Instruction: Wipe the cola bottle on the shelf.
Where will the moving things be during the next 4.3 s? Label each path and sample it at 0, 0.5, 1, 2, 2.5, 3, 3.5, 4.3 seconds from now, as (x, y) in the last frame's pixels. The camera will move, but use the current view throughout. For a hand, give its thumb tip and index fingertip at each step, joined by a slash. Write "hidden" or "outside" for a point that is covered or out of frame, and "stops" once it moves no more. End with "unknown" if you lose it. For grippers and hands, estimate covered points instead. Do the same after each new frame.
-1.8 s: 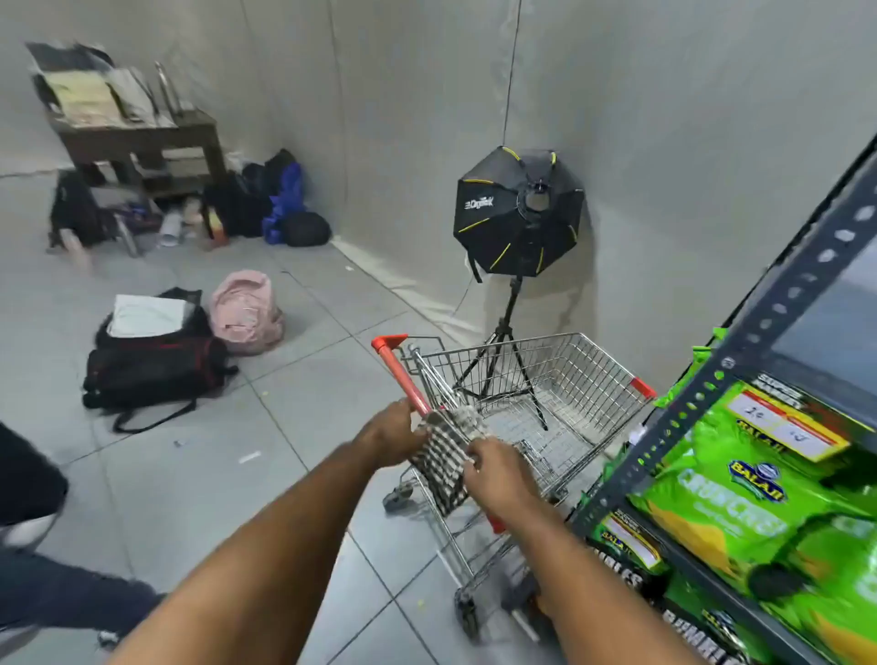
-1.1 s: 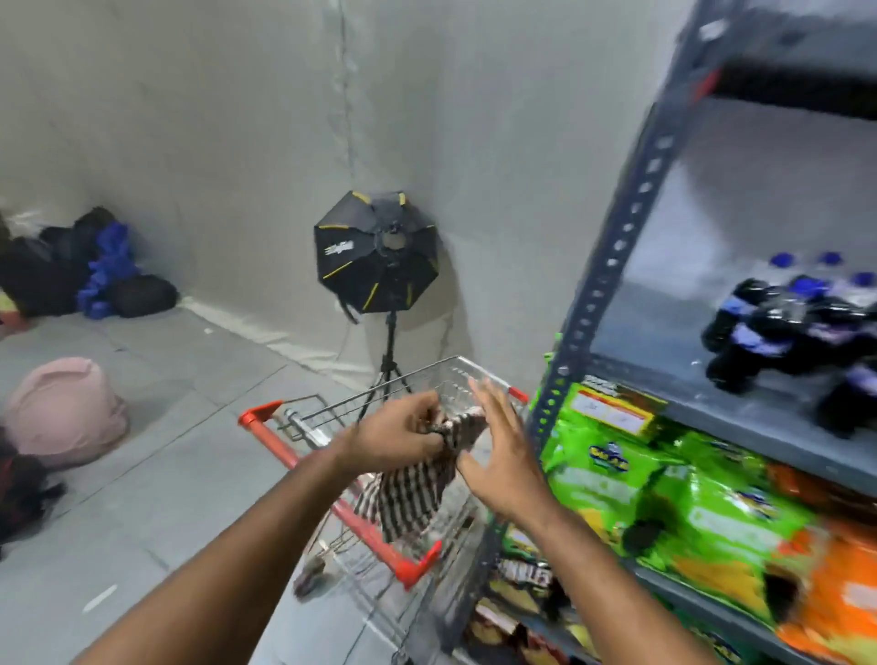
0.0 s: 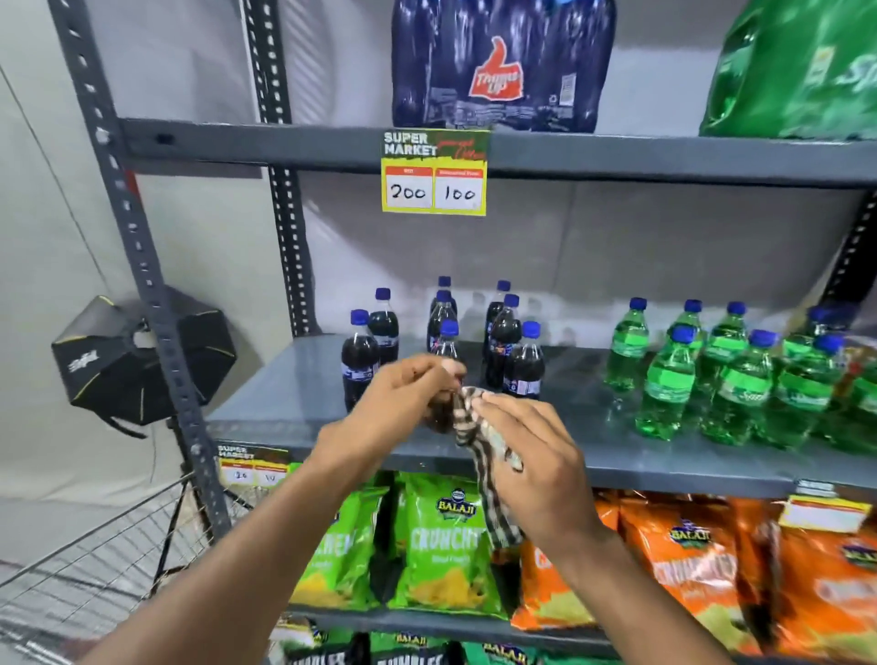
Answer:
checkered rag: (491, 466) (499, 446) (484, 384) (512, 375) (515, 377) (475, 401) (474, 393) (498, 382)
small cola bottle with blue cap: (445, 367) (447, 378) (454, 383) (444, 357) (444, 387) (440, 373) (451, 390) (440, 393)
left hand: (454, 366)/(466, 372) (465, 330)/(469, 334) (467, 304)/(479, 324) (447, 288)/(460, 316) (458, 310)/(472, 339) (433, 282)/(459, 314) (451, 304)/(488, 327) (445, 305)/(471, 333)
right hand: (503, 437)/(485, 400) (521, 435)/(490, 379) (507, 367)/(471, 326) (442, 394)/(424, 391) (451, 381)/(437, 388) (495, 389)/(466, 334) (496, 380)/(457, 340) (459, 387)/(426, 377)

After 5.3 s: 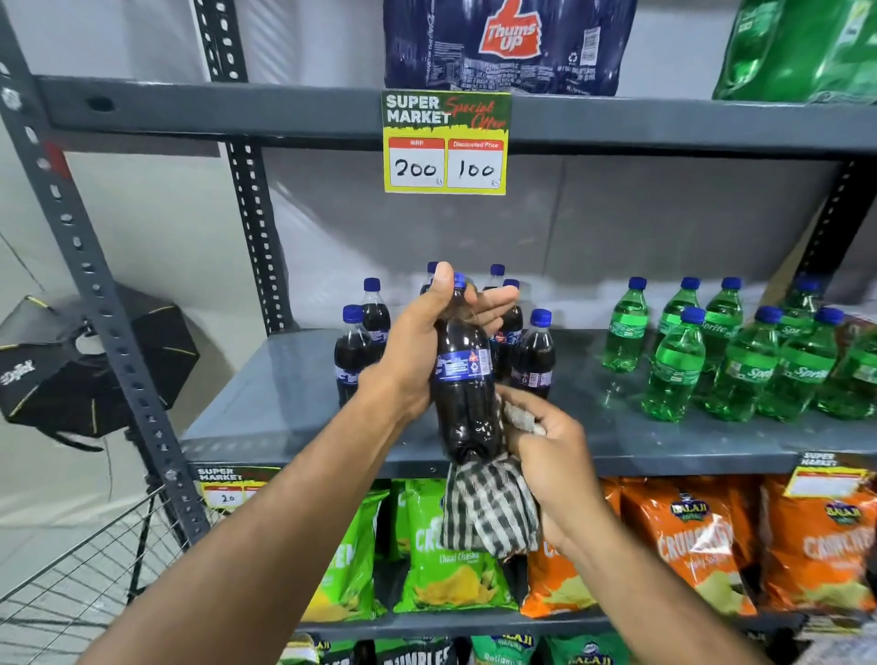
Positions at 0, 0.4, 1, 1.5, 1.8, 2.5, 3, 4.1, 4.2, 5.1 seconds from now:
checkered rag: (491, 496) (499, 491) (497, 490) (532, 503) (528, 511) (535, 509) (578, 441) (652, 392) (649, 378) (597, 377)
small cola bottle with blue cap: (533, 361) (533, 361) (533, 361) (533, 361) (533, 361) (533, 361) (533, 361) (601, 362) (618, 367) (614, 394)
left hand: (450, 266)/(480, 304) (434, 275)/(466, 310) (440, 275)/(470, 311) (466, 306)/(483, 321) (455, 318)/(470, 321) (458, 311)/(471, 297) (543, 286)/(545, 262) (553, 299)/(571, 303) (570, 299)/(589, 306) (579, 308)/(596, 319)
right hand: (498, 436)/(484, 381) (506, 439)/(484, 396) (509, 442)/(491, 391) (528, 458)/(512, 417) (527, 470)/(510, 430) (536, 474)/(516, 431) (593, 416)/(570, 365) (659, 375)/(647, 331) (659, 362)/(635, 317) (614, 373)/(571, 348)

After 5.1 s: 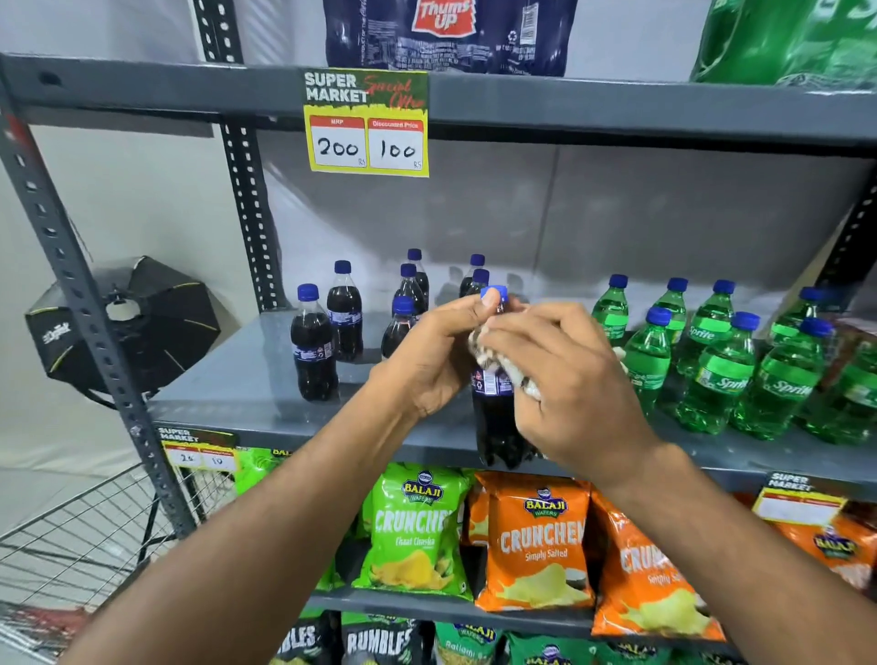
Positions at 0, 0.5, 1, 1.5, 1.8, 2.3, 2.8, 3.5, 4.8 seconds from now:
checkered rag: (510, 367) (519, 385) (577, 396) (568, 414) (546, 395) (534, 426) (551, 449) (547, 438) (528, 418)
small cola bottle with blue cap: (497, 383) (511, 396) (509, 374) (504, 384) (504, 386) (492, 391) (489, 382) (509, 372) (498, 368)
left hand: (504, 297)/(524, 309) (514, 316)/(532, 321) (517, 318)/(524, 322) (499, 320)/(509, 327) (491, 307)/(519, 317) (483, 306)/(511, 329) (475, 302)/(500, 323) (499, 302)/(521, 312) (494, 359)/(485, 346)
right hand: (529, 365)/(486, 336) (533, 369)/(496, 349) (534, 427)/(498, 410) (524, 462)/(499, 466) (558, 374)/(521, 323) (550, 408)/(521, 353) (544, 479)/(493, 470) (585, 469)/(534, 443) (524, 372)/(520, 331)

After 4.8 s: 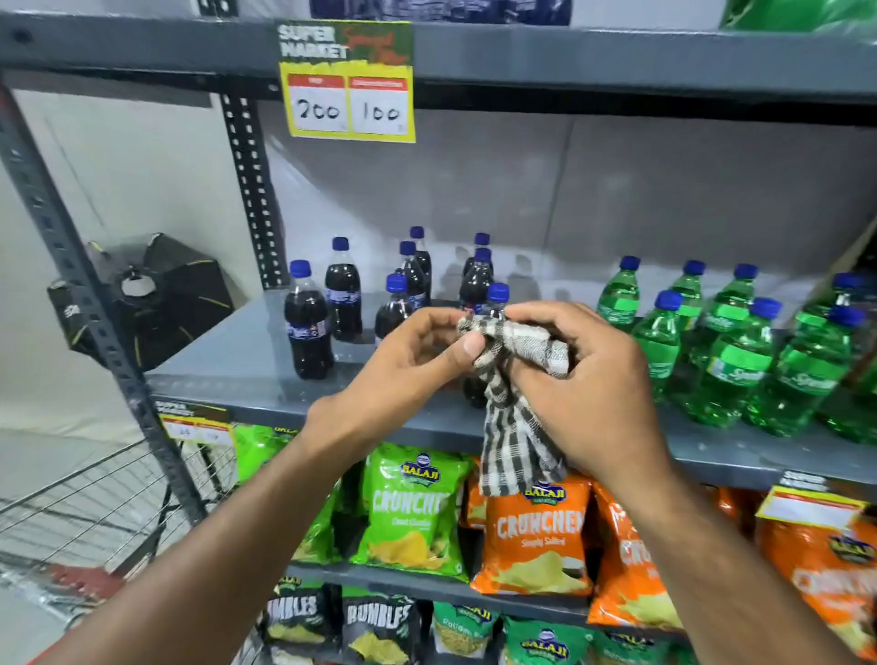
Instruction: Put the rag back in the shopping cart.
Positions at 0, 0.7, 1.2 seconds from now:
checkered rag: (513, 404) (44, 550) outside
left hand: (478, 341)/(473, 327) outside/(3, 500) outside
right hand: (511, 356)/(507, 312) (79, 454)/(100, 458) outside

